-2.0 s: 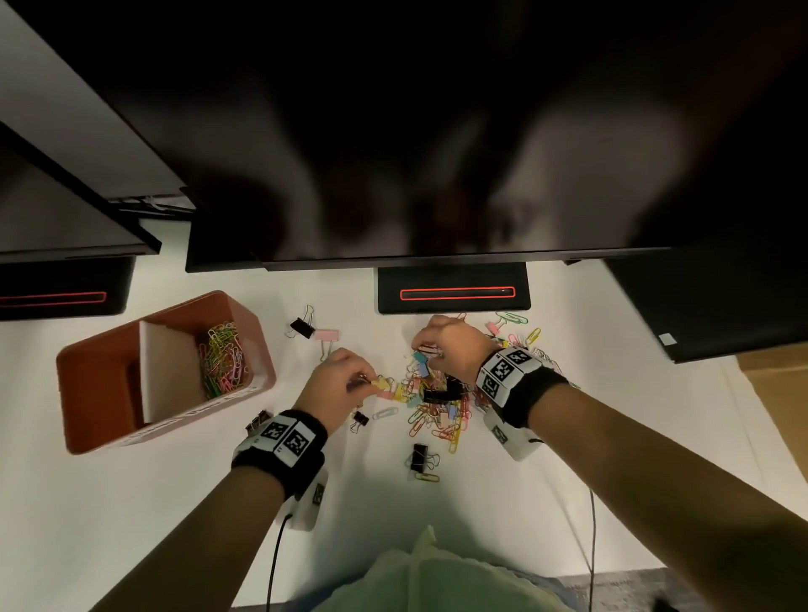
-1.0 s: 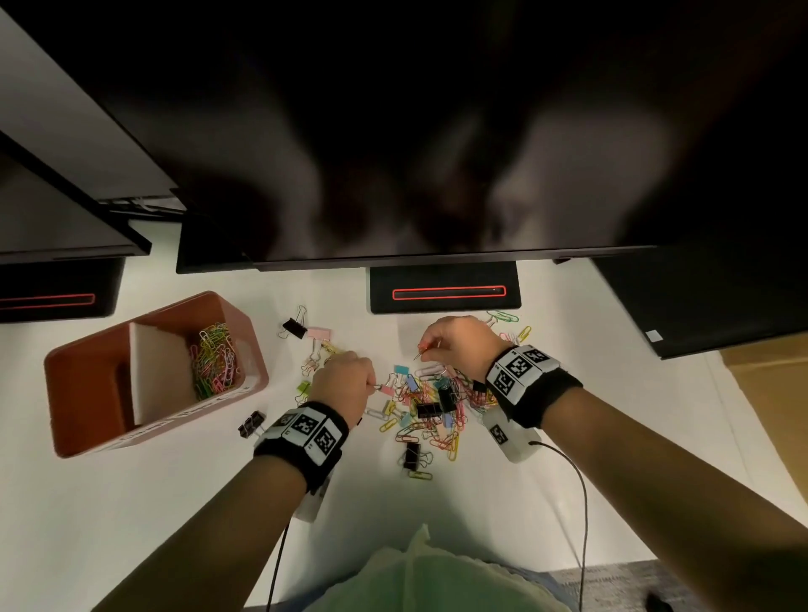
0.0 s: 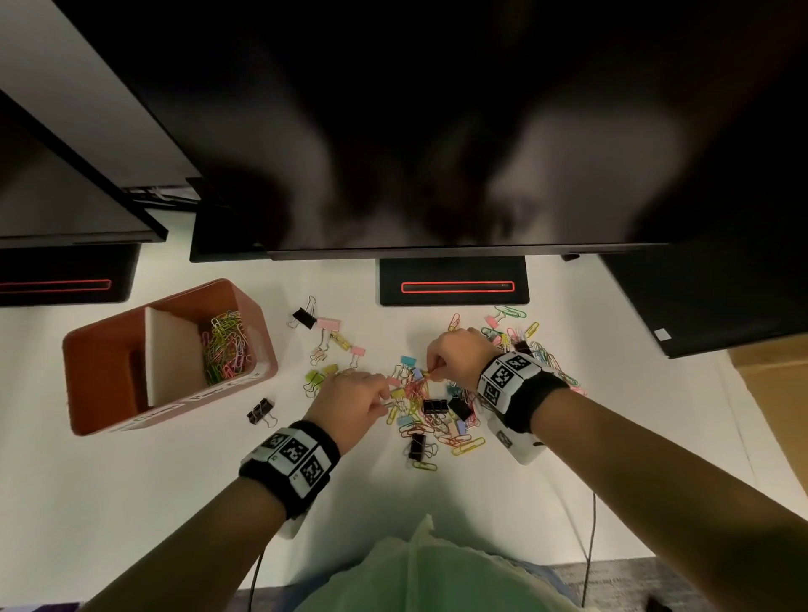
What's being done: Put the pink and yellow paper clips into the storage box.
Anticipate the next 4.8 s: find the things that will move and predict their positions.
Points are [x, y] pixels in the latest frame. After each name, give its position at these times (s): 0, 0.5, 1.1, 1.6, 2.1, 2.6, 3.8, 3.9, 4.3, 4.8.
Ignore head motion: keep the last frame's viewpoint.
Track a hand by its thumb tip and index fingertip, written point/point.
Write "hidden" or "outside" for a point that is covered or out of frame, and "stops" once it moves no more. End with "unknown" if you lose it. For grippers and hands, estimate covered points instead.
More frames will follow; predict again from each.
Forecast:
pink and red paper clips: [433, 345] [435, 346] [444, 343] [441, 342] [264, 315] hidden hidden hidden hidden hidden
pink and yellow paper clips: hidden hidden hidden [412, 390] [201, 334] hidden hidden hidden hidden hidden
left hand: [389, 403]/[387, 395] [399, 400]/[398, 398] [414, 389]/[430, 371] [410, 385]/[410, 378] [198, 345]/[194, 344] [217, 347]/[217, 313] [372, 312]/[375, 311] [375, 328]/[376, 329] [387, 391]/[385, 391] [412, 393]/[422, 378]
right hand: [430, 372]/[430, 368] [436, 345]/[436, 345] [440, 348]/[440, 347] [442, 345]/[441, 342] [259, 323]/[262, 317] [266, 320]/[260, 313] [424, 363]/[422, 354] [414, 372]/[415, 360] [411, 373]/[410, 373] [443, 380]/[436, 382]

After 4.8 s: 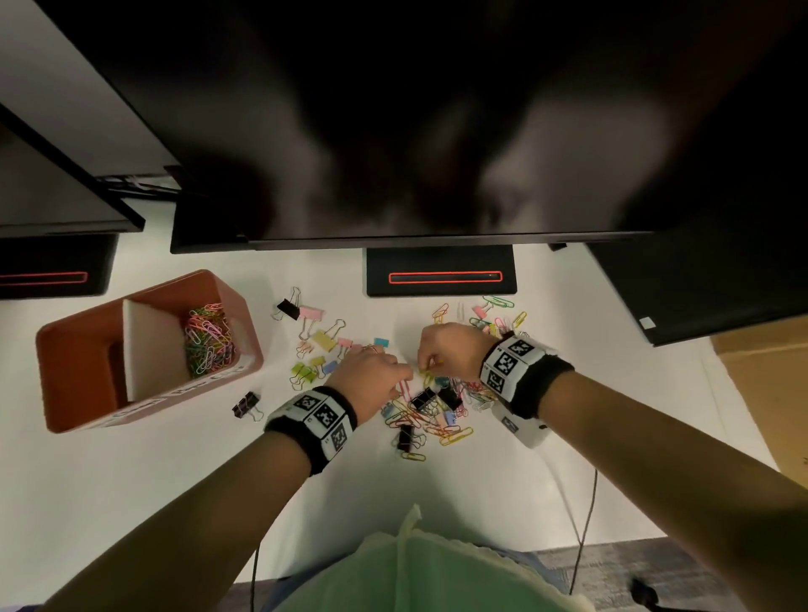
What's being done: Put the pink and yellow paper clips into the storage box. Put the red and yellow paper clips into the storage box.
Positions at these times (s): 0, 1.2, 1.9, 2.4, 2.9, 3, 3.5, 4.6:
yellow paper clips: [427, 371] [440, 326] [426, 340] [415, 349] [357, 325] [289, 317] hidden hidden
pink paper clips: hidden hidden [401, 394] [404, 395] [236, 327] [188, 314] hidden hidden
left hand: [400, 385]/[410, 370] [411, 409]/[410, 398] [396, 387]/[395, 383] [374, 394]/[392, 379] [244, 326]/[251, 320] [187, 321]/[191, 316] [192, 353]/[199, 317] [408, 437]/[398, 397]
right hand: [430, 371]/[423, 373] [449, 331]/[435, 311] [434, 340]/[429, 338] [419, 347]/[414, 342] [358, 331]/[353, 322] [288, 320]/[285, 310] [248, 338]/[245, 324] [448, 412]/[437, 390]

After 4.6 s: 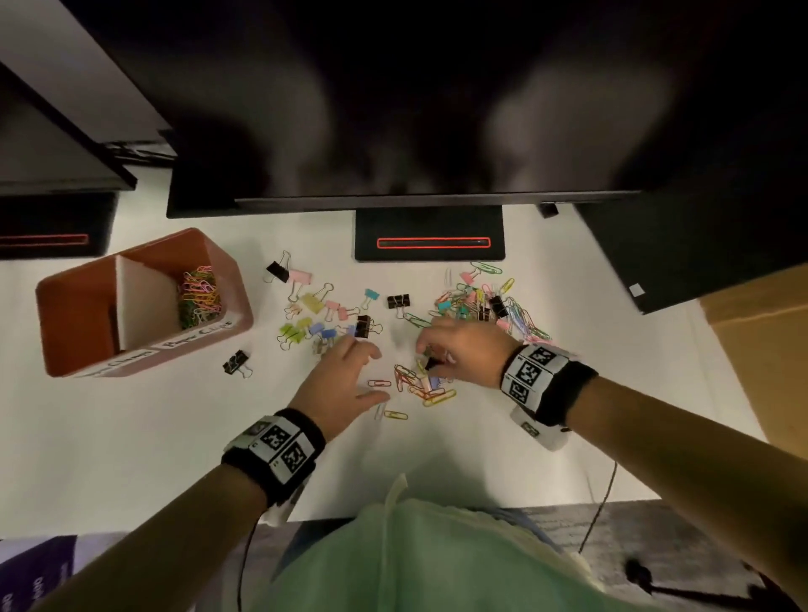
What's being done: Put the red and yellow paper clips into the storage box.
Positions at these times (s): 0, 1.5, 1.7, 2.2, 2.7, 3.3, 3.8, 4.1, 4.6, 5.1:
red paper clips: [379, 382] [406, 360] [388, 349] [366, 387] [374, 391] [364, 390] [373, 369] [352, 380] [330, 383] hidden
yellow and orange paper clips: hidden [414, 338] [405, 339] [405, 341] [413, 360] [414, 387] [416, 387] [395, 401] [368, 410] [293, 345]
left hand: [389, 392]/[380, 355] [400, 357]/[398, 355] [380, 354]/[379, 353] [358, 396]/[364, 384] [364, 396]/[368, 391] [357, 401]/[358, 393] [364, 373]/[365, 371] [342, 386]/[342, 381] [317, 386]/[318, 383] [209, 338]/[212, 333]
right hand: [428, 370]/[420, 350] [434, 341]/[428, 339] [415, 334]/[408, 333] [411, 331]/[411, 334] [423, 356]/[425, 356] [422, 381]/[419, 379] [425, 382]/[420, 381] [405, 393]/[403, 394] [373, 405]/[374, 404] [295, 348]/[294, 347]

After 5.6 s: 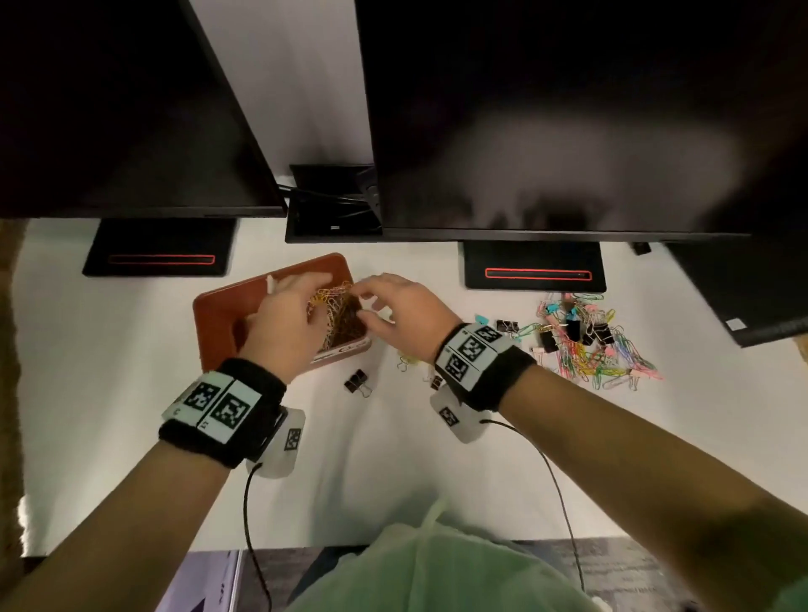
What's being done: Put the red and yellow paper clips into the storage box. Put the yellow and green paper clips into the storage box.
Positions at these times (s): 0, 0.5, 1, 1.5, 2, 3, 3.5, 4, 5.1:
yellow and green paper clips: hidden hidden hidden hidden hidden [566, 331] [570, 332] [554, 355] [549, 364]
black binder clip: hidden [578, 327] [560, 351] [532, 400] stops
pile of colorful clips: [587, 341] [578, 344] [551, 364] [528, 399] stops
left hand: [322, 303]/[330, 273] [561, 327]/[557, 296] [560, 355]/[559, 338] [524, 358]/[518, 331] [518, 354]/[513, 335] [503, 364]/[509, 355] [505, 375]/[503, 362] [497, 367]/[494, 364] [490, 356]/[487, 358]
right hand: [361, 314]/[352, 291] [594, 311]/[590, 299] [582, 335]/[566, 325] [548, 353]/[546, 330] [565, 347]/[552, 340] [577, 345]/[560, 326] [560, 352]/[554, 320] [565, 347]/[554, 344] [558, 357]/[541, 355]

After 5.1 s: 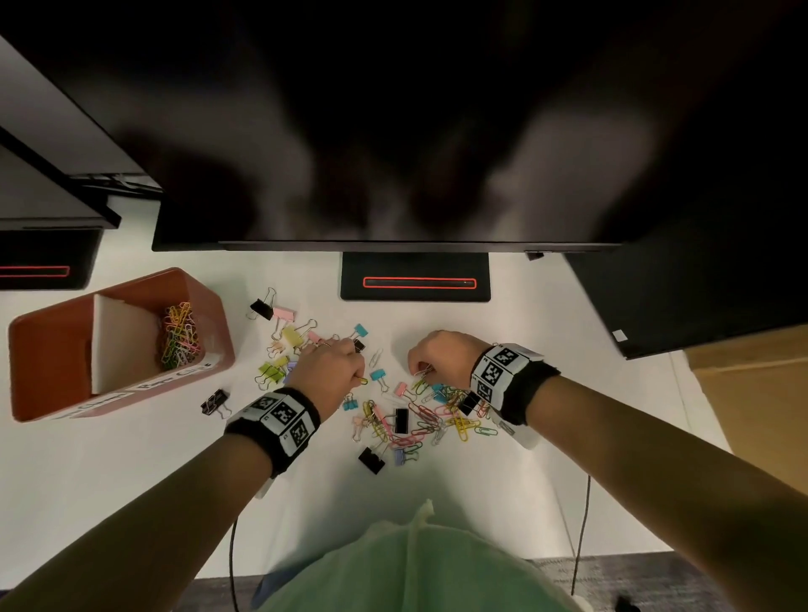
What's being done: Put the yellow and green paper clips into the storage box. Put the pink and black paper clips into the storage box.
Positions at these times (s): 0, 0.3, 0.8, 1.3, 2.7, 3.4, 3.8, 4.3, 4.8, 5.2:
yellow and green paper clips: [420, 381] [422, 380] [421, 380] [362, 334] hidden hidden hidden hidden hidden hidden
small bunch of colored paper clips: [362, 381] [362, 381] [360, 378] [281, 350] hidden hidden hidden hidden hidden hidden
black binder clip: [401, 420] [401, 420] [401, 420] [401, 420] [401, 420] [410, 412] [372, 399] stops
left hand: [360, 373]/[359, 375] [355, 375]/[354, 378] [354, 373]/[356, 372] [295, 357]/[295, 354] [350, 394]/[360, 383] [381, 411]/[385, 402] [361, 393]/[358, 392] [383, 394]/[383, 377] [365, 382]/[368, 378] [352, 377]/[358, 365]
right hand: [428, 375]/[414, 371] [428, 374]/[417, 375] [428, 377]/[419, 372] [362, 339]/[367, 328] [383, 353]/[381, 356] [435, 437]/[419, 399] [423, 408]/[426, 403] [431, 405]/[428, 408] [410, 398]/[404, 397] [412, 386]/[400, 381]

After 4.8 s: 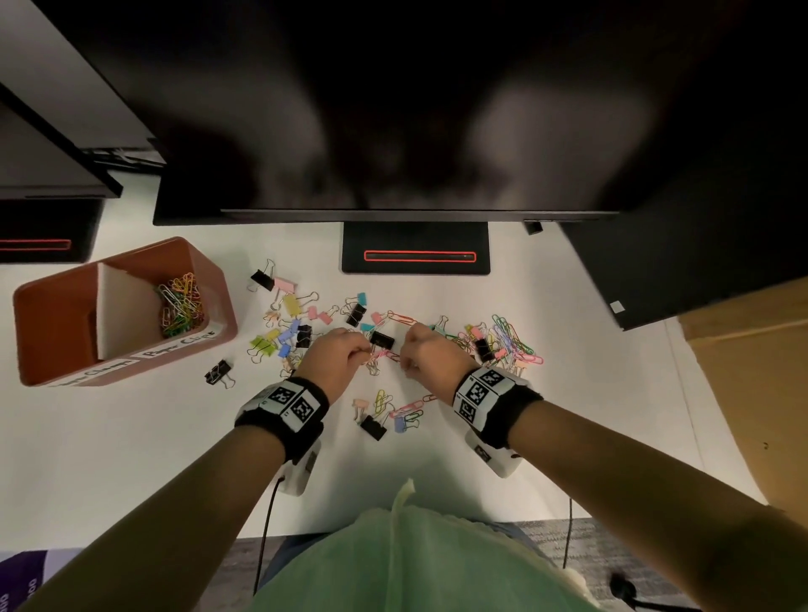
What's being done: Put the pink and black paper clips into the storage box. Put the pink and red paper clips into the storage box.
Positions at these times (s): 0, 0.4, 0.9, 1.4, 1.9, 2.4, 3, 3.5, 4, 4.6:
long pink paper clips: [393, 357] [392, 358] [379, 364] [382, 369] [396, 336] [336, 336] [268, 330] [258, 331] [292, 309] [169, 286]
pink and dark paper clips: hidden hidden hidden hidden [345, 347] [321, 343] [254, 329] [247, 335] [250, 353] hidden
left hand: [367, 352]/[370, 349] [355, 346]/[360, 334] [362, 375]/[367, 358] [368, 374]/[374, 368] [350, 357]/[352, 337] [332, 352]/[329, 353] [257, 337]/[254, 338] [256, 347]/[262, 338] [255, 362]/[253, 362] [149, 311]/[149, 300]
right hand: [411, 367]/[405, 367] [413, 356]/[401, 353] [392, 366]/[382, 356] [391, 365]/[388, 363] [401, 337]/[400, 335] [341, 335]/[342, 333] [287, 340]/[282, 337] [273, 338]/[267, 336] [314, 317]/[308, 318] [182, 293]/[185, 289]

